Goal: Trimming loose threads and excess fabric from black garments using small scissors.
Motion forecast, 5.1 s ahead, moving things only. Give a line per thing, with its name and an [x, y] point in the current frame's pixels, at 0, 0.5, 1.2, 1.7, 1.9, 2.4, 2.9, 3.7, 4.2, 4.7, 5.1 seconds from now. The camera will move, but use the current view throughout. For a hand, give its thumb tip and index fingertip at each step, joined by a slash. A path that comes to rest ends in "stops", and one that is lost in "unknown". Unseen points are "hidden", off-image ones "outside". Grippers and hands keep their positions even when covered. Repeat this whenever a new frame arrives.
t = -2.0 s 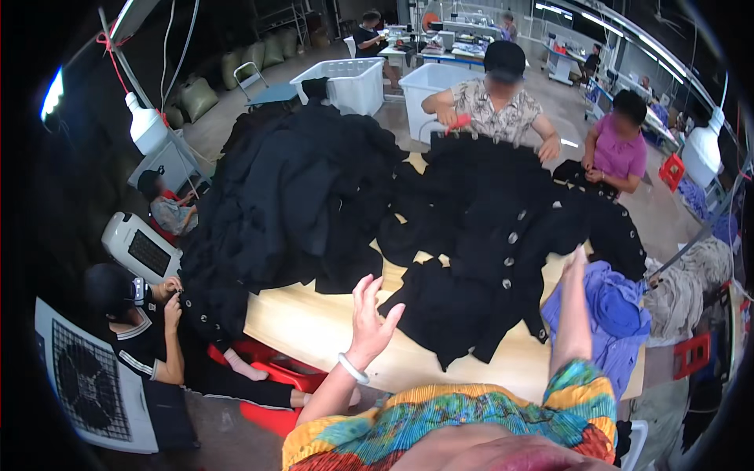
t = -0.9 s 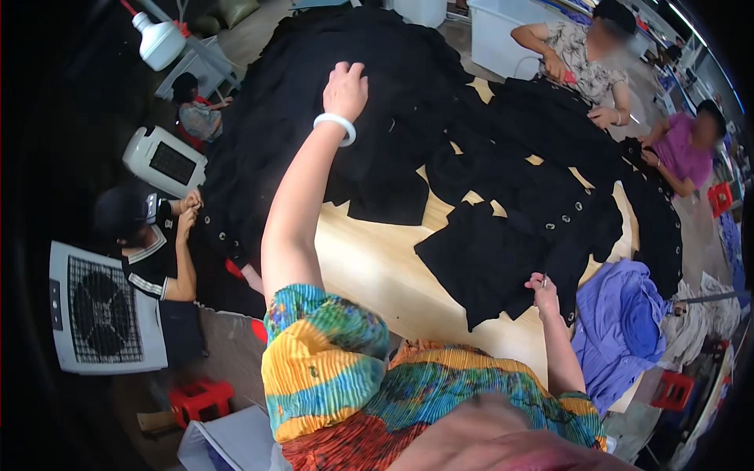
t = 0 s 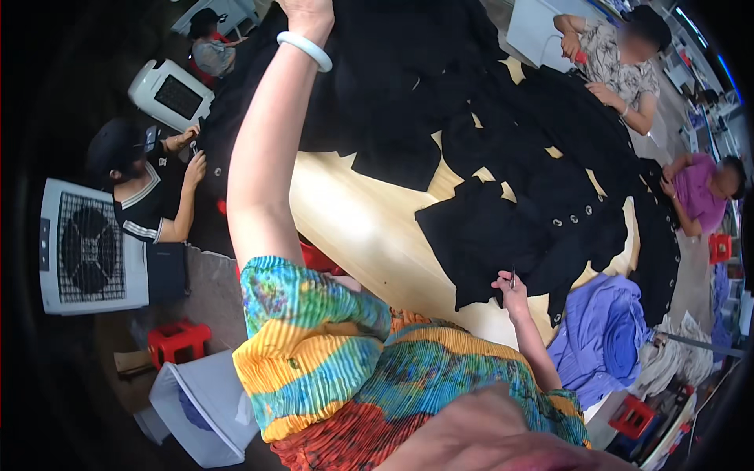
small thread scissors: [512, 279] hidden hidden [464, 212] [456, 204] hidden hidden hidden hidden hidden hidden
black buttoned cardigan: [371, 59] [429, 315] [425, 211] [423, 238] [418, 231] [411, 205] [405, 201] stops
red plastic stool: hidden hidden [281, 395] [281, 395] [281, 395] [314, 347] [337, 350] [342, 349] [346, 357] [353, 365] [345, 362]
left hand: outside [189, 191]/[213, 128] [560, 348]/[539, 332] [398, 312]/[398, 312] [333, 333]/[331, 337] [348, 358]/[347, 355] [366, 371]/[362, 370] [384, 344]/[386, 344] [375, 354]/[377, 354] [372, 357]/[373, 359] [359, 373]/[355, 367]
right hand: [500, 279]/[500, 275] [530, 271]/[525, 263] [479, 259]/[478, 245] [438, 232]/[443, 204] [437, 224]/[438, 202] [440, 220]/[448, 206] [457, 229]/[463, 219] [454, 234]/[460, 214] [441, 220]/[447, 208] [434, 217]/[440, 211] [439, 219]/[442, 212]

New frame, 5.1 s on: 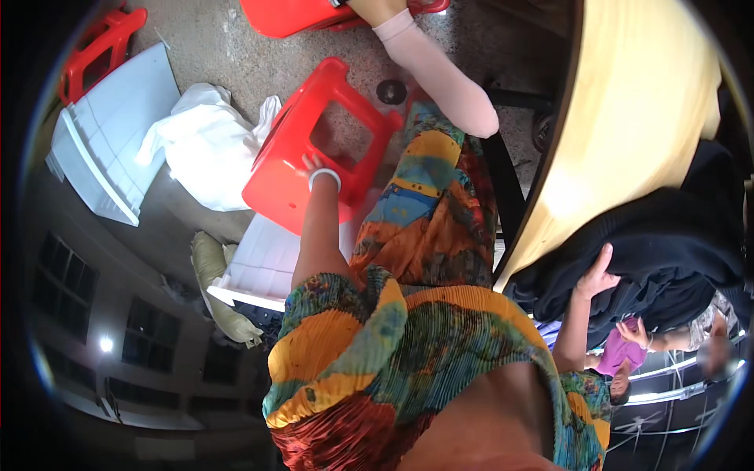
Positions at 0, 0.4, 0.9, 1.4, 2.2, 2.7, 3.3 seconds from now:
small thread scissors: hidden hidden [610, 239] [601, 268] hidden hidden [479, 287]
red plastic stool: [316, 147] [312, 152] [286, 143] hidden hidden [386, 128] [386, 128]
left hand: [329, 181]/[326, 164] [328, 215]/[322, 211] [306, 203]/[303, 193] [361, 168]/[360, 145] [393, 215]/[392, 214] [343, 206]/[341, 202] [362, 201]/[367, 194]
right hand: [607, 245]/[613, 239] [601, 214]/[615, 213] [603, 208]/[622, 206] [601, 251]/[608, 250] [588, 286]/[601, 274] unknown

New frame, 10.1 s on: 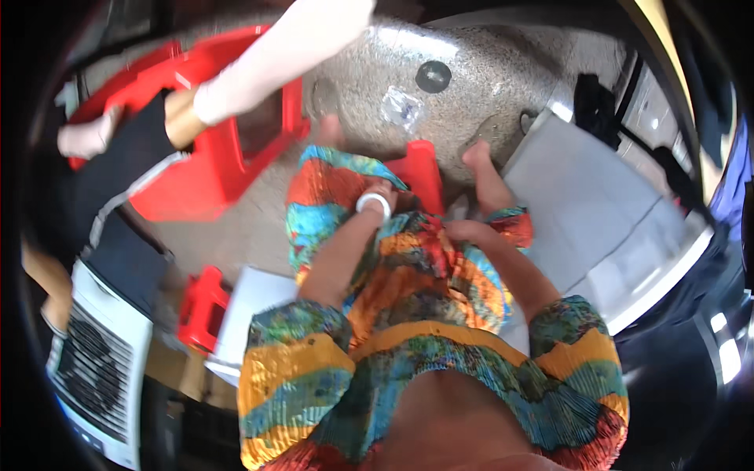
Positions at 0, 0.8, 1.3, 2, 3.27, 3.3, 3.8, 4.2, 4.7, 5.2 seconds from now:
small thread scissors: hidden hidden hidden hidden [530, 95] [534, 95] [518, 51] [511, 33] [504, 20] [486, 10]
round black dish: [432, 77] hidden hidden [451, 81] [526, 67] [529, 67] [499, 27] [482, 15] [471, 2] outside
clear plastic wrapper: [402, 108] [402, 108] [402, 108] [387, 121] [471, 41] [472, 31] outside hidden hidden hidden
left hand: [397, 194]/[386, 186] [411, 135]/[401, 133] [372, 122]/[363, 117] [363, 119]/[346, 111] [458, 26]/[454, 22] [460, 20]/[456, 16] [455, 21]/[453, 20] [350, 44]/[344, 41] outside [359, 26]/[364, 33]
right hand: [441, 238]/[440, 240] [476, 154]/[476, 155] [446, 118]/[445, 119] [443, 83]/[448, 77] [522, 86]/[521, 84] [527, 84]/[526, 82] [507, 41]/[506, 41] [494, 23]/[494, 25] [493, 11]/[492, 11] [483, 4]/[480, 3]

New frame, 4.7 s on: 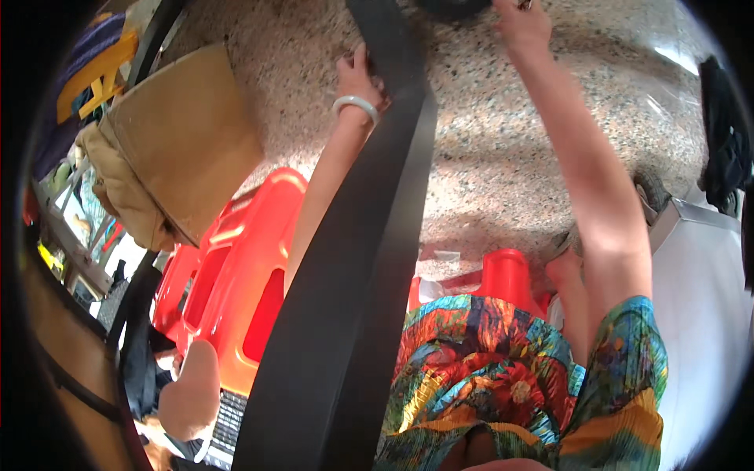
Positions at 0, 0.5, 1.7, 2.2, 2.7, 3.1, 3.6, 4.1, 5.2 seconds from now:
small thread scissors: [524, 5] [485, 6] hidden hidden [492, 268] [573, 342] [583, 353] hidden hidden
red plastic stool: [501, 280] [501, 280] [501, 280] [493, 279] [454, 293] [474, 250] [475, 237] [478, 213] hidden
round black dish: [454, 7] outside hidden hidden hidden [614, 215] hidden hidden hidden
left hand: [378, 57]/[366, 55] [336, 149]/[352, 148] outside/[437, 13] [438, 298]/[433, 293] [448, 369]/[446, 365] [450, 309]/[444, 302] [479, 293]/[476, 287] [504, 283]/[503, 275] [542, 270]/[543, 251]
right hand: outside outside [544, 156]/[543, 131] [526, 205]/[523, 192] [492, 288]/[488, 272] [556, 351]/[557, 336] [582, 356]/[591, 346] [647, 310]/[654, 288] unknown

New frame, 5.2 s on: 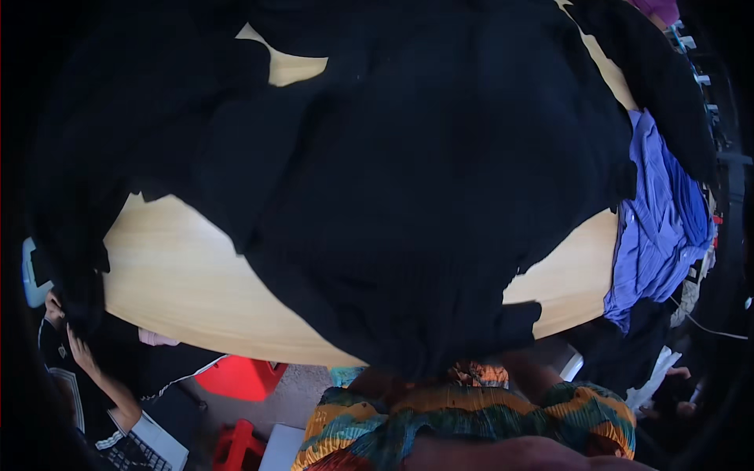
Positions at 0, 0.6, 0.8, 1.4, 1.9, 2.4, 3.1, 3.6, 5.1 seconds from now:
small thread scissors: hidden hidden hidden [405, 382] [611, 88] [630, 90] [589, 248] [538, 228] [513, 336]
black buttoned cardigan: [424, 188] [424, 188] [424, 188] [424, 188] [444, 109] [430, 122] [423, 170] [445, 183] [426, 230]
left hand: [420, 320]/[420, 316] [417, 307]/[419, 301] [407, 320]/[408, 308] [315, 361]/[304, 319] [349, 77]/[325, 55] outside [203, 244]/[165, 227] [480, 166]/[518, 152] [335, 326]/[363, 323]

